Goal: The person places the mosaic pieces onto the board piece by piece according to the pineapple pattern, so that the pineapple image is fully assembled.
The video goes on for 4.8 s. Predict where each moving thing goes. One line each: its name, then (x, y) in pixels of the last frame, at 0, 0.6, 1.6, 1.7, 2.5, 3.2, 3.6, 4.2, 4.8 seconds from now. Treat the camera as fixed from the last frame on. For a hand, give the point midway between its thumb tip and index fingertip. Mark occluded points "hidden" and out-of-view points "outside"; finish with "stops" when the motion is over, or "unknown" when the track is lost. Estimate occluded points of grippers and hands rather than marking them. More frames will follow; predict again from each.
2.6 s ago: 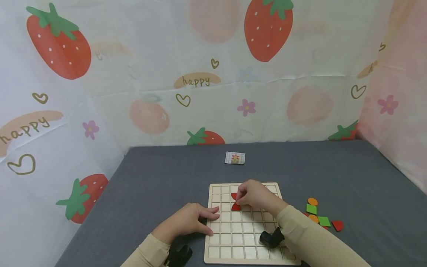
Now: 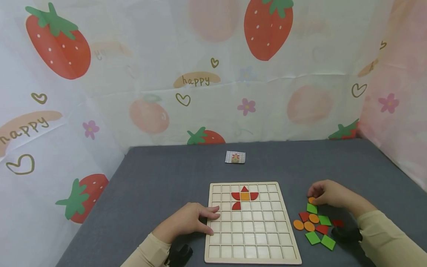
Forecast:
orange round tile: (312, 200) (314, 201) (271, 197) (265, 200) (246, 204) stops
right hand: (300, 197) (302, 199) (263, 190) (258, 192) (243, 197) (243, 200) (245, 197) (270, 187) (292, 204)

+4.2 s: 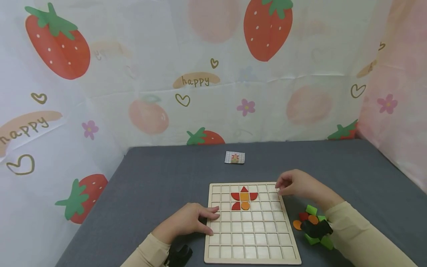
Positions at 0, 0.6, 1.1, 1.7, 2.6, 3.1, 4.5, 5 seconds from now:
red quarter-circle tile: (304, 217) (304, 217) (303, 216) (300, 212) (278, 197) (263, 198) (254, 206) (256, 206)
right hand: (270, 187) (291, 204) (295, 211) (293, 206) (269, 192) (254, 193) (250, 200) (259, 192)

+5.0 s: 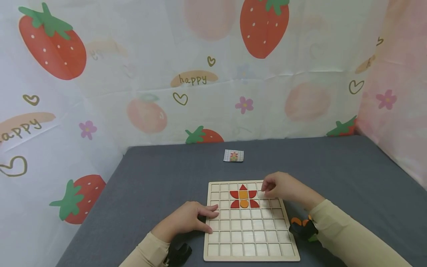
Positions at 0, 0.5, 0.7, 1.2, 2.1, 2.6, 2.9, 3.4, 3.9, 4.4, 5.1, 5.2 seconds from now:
orange round tile: (314, 218) (314, 218) (314, 218) (314, 218) (314, 218) (304, 206) (289, 203) (265, 205) (244, 212) (237, 214) stops
right hand: (257, 190) (278, 190) (287, 192) (301, 200) (304, 212) (294, 200) (281, 197) (259, 199) (241, 204) (234, 206) (236, 205) (238, 202)

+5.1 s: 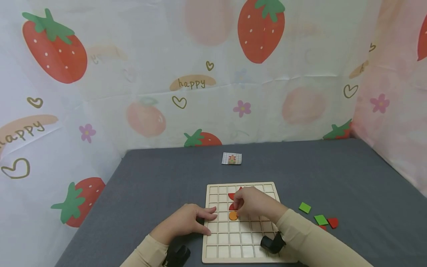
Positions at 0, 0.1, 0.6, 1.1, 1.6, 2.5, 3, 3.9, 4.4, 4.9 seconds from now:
green square tile: (305, 208) (305, 208) (305, 208) (305, 208) (305, 207) (293, 200) (267, 199) (244, 213) stops
right hand: (233, 206) (236, 203) (255, 190) (281, 191) (296, 200) (285, 195) (261, 192) (241, 204) (242, 207) (255, 200)

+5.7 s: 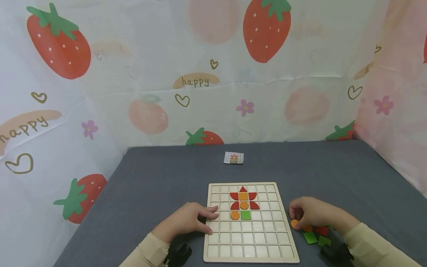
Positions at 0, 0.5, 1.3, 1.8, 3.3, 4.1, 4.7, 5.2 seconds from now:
orange round tile: (295, 224) (295, 222) (259, 210) (257, 215) stops
green square tile: (323, 220) (323, 220) (323, 220) (323, 220) (323, 220) (323, 221) (322, 219) (301, 211)
right hand: (285, 218) (285, 218) (255, 203) (252, 206) (292, 203) (316, 216) (313, 213) (294, 205)

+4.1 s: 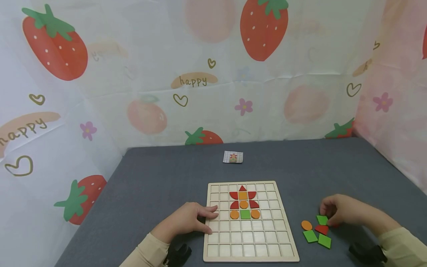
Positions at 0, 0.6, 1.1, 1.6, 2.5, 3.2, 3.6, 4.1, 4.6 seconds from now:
green square tile: (322, 220) (321, 217) (300, 209) (268, 213) (236, 222) stops
right hand: (315, 215) (312, 211) (293, 203) (264, 206) (233, 212) (234, 215) (235, 216) (255, 208) (280, 208)

